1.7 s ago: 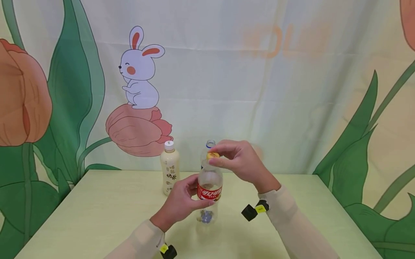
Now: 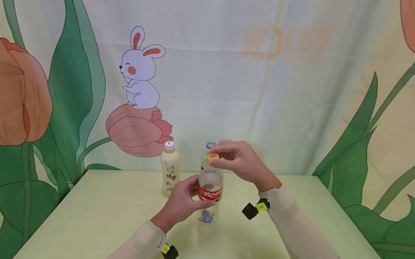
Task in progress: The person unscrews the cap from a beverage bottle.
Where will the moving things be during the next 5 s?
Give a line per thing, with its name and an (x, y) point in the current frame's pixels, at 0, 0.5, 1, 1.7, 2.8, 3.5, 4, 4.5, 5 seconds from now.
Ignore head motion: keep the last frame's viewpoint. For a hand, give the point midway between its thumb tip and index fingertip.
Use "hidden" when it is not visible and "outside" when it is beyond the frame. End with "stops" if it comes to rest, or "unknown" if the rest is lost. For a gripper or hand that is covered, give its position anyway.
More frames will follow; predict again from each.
right hand: (204, 157) (205, 153) (205, 152) (204, 154) (203, 152) (203, 149) stops

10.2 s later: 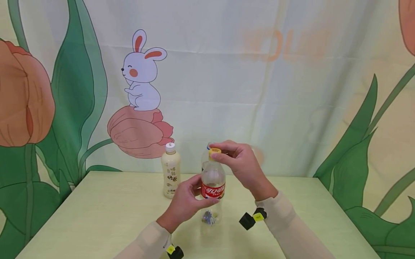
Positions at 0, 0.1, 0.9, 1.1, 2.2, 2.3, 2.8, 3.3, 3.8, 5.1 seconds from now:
clear Coca-Cola bottle with red label: (213, 192) (213, 192) (226, 186) (229, 183) (241, 173) (241, 173) (245, 173) stops
yellow bottle cap: (215, 153) (216, 153) (238, 166) (241, 177) (245, 212) (245, 214) (244, 218) stops
left hand: (211, 181) (211, 181) (222, 176) (226, 173) (235, 166) (236, 165) (239, 166) (239, 166) (239, 167) (222, 183)
right hand: (206, 149) (207, 148) (228, 163) (230, 173) (234, 204) (234, 206) (235, 210) (236, 210) (236, 210) (228, 196)

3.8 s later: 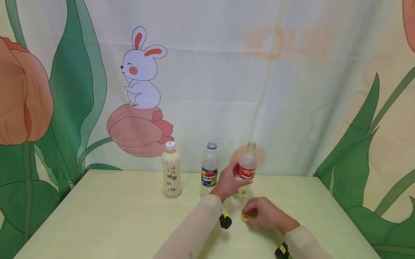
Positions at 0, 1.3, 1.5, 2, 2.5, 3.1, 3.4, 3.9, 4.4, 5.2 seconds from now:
left hand: (239, 166) (222, 182) (215, 185) (194, 182) (176, 176) (167, 166) (170, 164) (174, 164) stops
right hand: (236, 209) (228, 196) (225, 197) (209, 196) (195, 183) (180, 162) (175, 152) (169, 141) stops

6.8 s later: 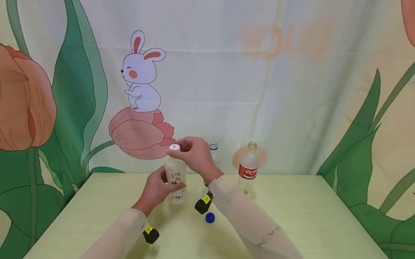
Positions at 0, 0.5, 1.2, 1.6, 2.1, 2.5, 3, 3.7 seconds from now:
cream milk tea bottle with white cap: (176, 175) (193, 186) (210, 193) (213, 194) (213, 195) (213, 197) (211, 192) (211, 192)
left hand: (180, 170) (195, 180) (210, 187) (213, 188) (213, 188) (213, 190) (211, 187) (211, 187)
right hand: (170, 147) (186, 156) (201, 160) (204, 161) (205, 161) (206, 162) (204, 159) (203, 160)

